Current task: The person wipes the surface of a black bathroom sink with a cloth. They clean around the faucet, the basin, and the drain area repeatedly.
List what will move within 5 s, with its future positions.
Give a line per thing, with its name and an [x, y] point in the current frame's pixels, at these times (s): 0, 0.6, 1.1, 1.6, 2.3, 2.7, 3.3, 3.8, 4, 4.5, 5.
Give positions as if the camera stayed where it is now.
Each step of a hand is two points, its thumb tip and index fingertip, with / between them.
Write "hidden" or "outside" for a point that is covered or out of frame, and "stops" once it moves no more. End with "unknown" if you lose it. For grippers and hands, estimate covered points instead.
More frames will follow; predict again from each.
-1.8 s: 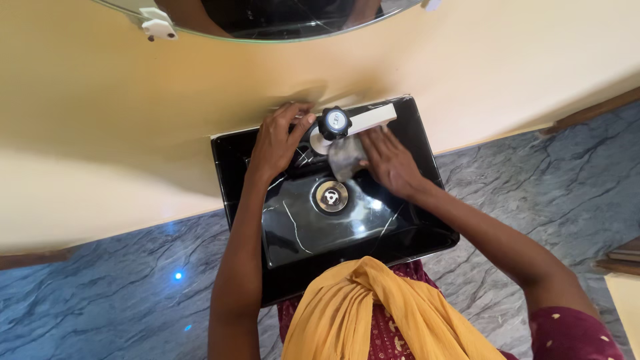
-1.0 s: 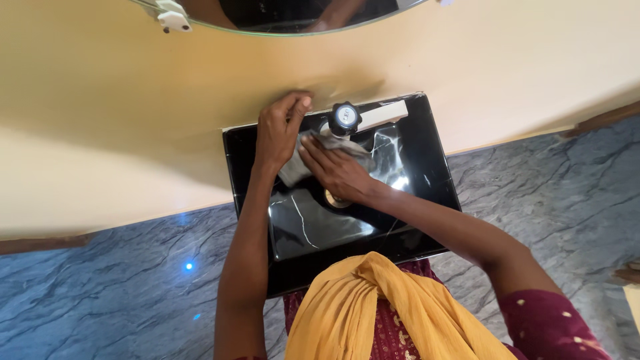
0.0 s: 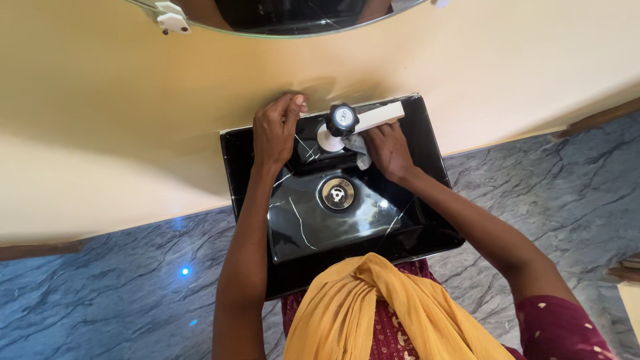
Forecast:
gray cleaning cloth: [359, 149] [355, 144] [329, 160] [331, 144] [316, 156] [309, 153] [355, 178] [390, 144] [385, 178] [312, 205] [319, 191]
left hand: [301, 94]/[304, 100] [304, 97]/[305, 102] [304, 98]/[304, 104] [301, 99]/[302, 102] [291, 95]/[297, 99] [285, 95]/[295, 97] [294, 94]/[301, 99] [297, 95]/[303, 101] [299, 96]/[302, 102] [295, 98]/[300, 104] [290, 98]/[296, 104]
right hand: [365, 135]/[360, 120] [348, 144]/[348, 128] [330, 180]/[313, 165] [288, 162]/[306, 135] [304, 185]/[287, 167] [289, 179]/[273, 159] [373, 185]/[347, 181] [401, 164]/[386, 147] [396, 199]/[379, 180] [315, 234]/[299, 205] [334, 220]/[313, 195]

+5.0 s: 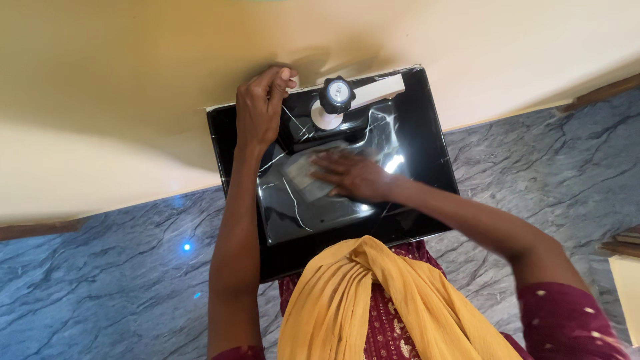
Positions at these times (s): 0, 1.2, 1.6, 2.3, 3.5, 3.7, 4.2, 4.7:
gray cleaning cloth: [316, 170] [247, 158] [232, 148] [214, 137] [357, 226] [312, 233] [393, 210] [312, 233]
left hand: [286, 68]/[292, 76] [224, 210]/[209, 189] [214, 211]/[211, 192] [194, 214]/[211, 189] [200, 209]/[210, 190] [223, 206]/[214, 189] [234, 209]/[213, 187] [220, 206]/[212, 188]
right hand: [331, 199]/[310, 174] [248, 188]/[231, 157] [245, 169]/[212, 146] [225, 156]/[196, 130] [365, 230]/[355, 225] [295, 273]/[272, 251] [372, 232]/[358, 217] [302, 267]/[287, 242]

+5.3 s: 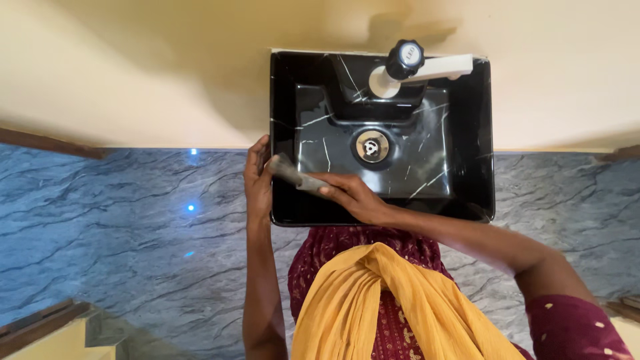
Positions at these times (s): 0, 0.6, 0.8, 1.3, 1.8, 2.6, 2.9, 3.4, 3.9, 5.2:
gray cleaning cloth: [298, 177] [311, 126] [301, 105] [289, 92] [309, 138] [404, 142] [326, 152] [403, 132] [324, 175] [459, 75]
left hand: [278, 157]/[268, 137] [276, 158]/[267, 139] [274, 157]/[266, 139] [252, 152]/[264, 140] [272, 155]/[265, 138] [269, 154]/[261, 136] [267, 154]/[260, 136] [269, 153]/[262, 135] [272, 149]/[265, 132] [324, 164]/[319, 141]
right hand: [320, 195]/[304, 178] [302, 159]/[293, 126] [287, 135]/[286, 99] [279, 119]/[276, 81] [302, 162]/[297, 141] [403, 158]/[406, 142] [321, 180]/[307, 160] [404, 152]/[401, 126] [334, 192]/[319, 178] [452, 94]/[451, 85]

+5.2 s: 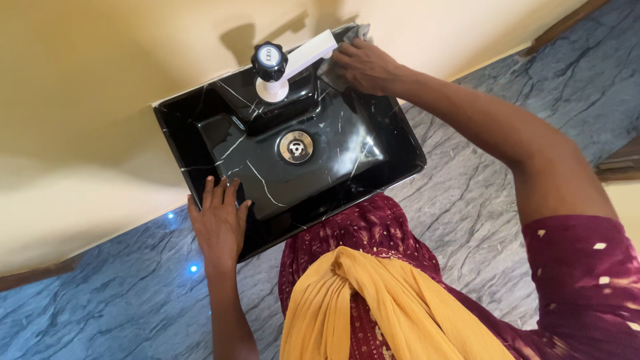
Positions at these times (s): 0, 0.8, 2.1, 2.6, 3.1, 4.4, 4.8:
gray cleaning cloth: [342, 58] [342, 172] [328, 137] [329, 145] [218, 156] [218, 161] [190, 151]
left hand: [249, 201]/[234, 181] [242, 198]/[230, 182] [244, 201]/[230, 186] [245, 213]/[230, 185] [220, 204]/[219, 179] [207, 200]/[206, 184] [189, 208]/[184, 185]
right hand: [344, 78]/[342, 69] [353, 192]/[345, 183] [320, 157]/[317, 143] [334, 157]/[328, 143] [236, 179]/[215, 163] [237, 180]/[215, 165] [211, 164]/[184, 141]

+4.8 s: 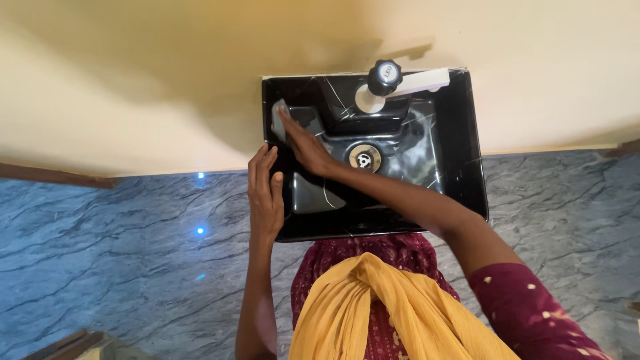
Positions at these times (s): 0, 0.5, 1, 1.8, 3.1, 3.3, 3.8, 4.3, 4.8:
gray cleaning cloth: [281, 120] [276, 102] [302, 216] [436, 207] [383, 144] [375, 147] [330, 88] [350, 86] [401, 109]
left hand: [278, 169]/[276, 147] [267, 170]/[263, 145] [235, 156]/[262, 138] [276, 164]/[262, 139] [375, 144]/[368, 139] [369, 141]/[359, 145] [338, 92]/[334, 79] [376, 121]/[366, 82] [412, 147]/[417, 106]
right hand: [293, 139]/[280, 109] [294, 125]/[263, 87] [317, 231]/[275, 219] [406, 227]/[400, 207] [399, 123]/[386, 104] [374, 143]/[378, 107] [409, 113]/[404, 101] [461, 90]/[466, 84] [473, 88]/[481, 79]

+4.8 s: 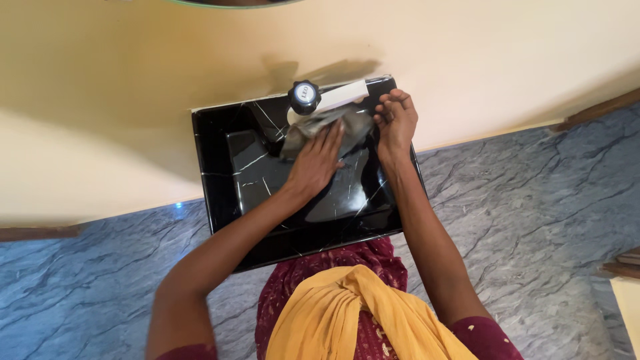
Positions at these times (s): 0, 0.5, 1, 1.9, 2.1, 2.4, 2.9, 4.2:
gray cleaning cloth: [325, 131] [332, 118] [269, 136] [269, 113] [267, 130] [268, 133] [268, 117] [224, 221]
left hand: [344, 165]/[339, 126] [334, 135]/[341, 106] [283, 156]/[274, 127] [275, 124]/[264, 102] [273, 130]/[255, 122] [280, 124]/[253, 120] [306, 131]/[292, 105] [237, 237]/[223, 219]
right hand: [388, 102]/[392, 94] [395, 101]/[400, 93] [387, 103]/[392, 94] [375, 109]/[377, 100] [374, 111]/[375, 102] [373, 114]/[374, 105] [373, 116]/[375, 105] [360, 120]/[362, 110]

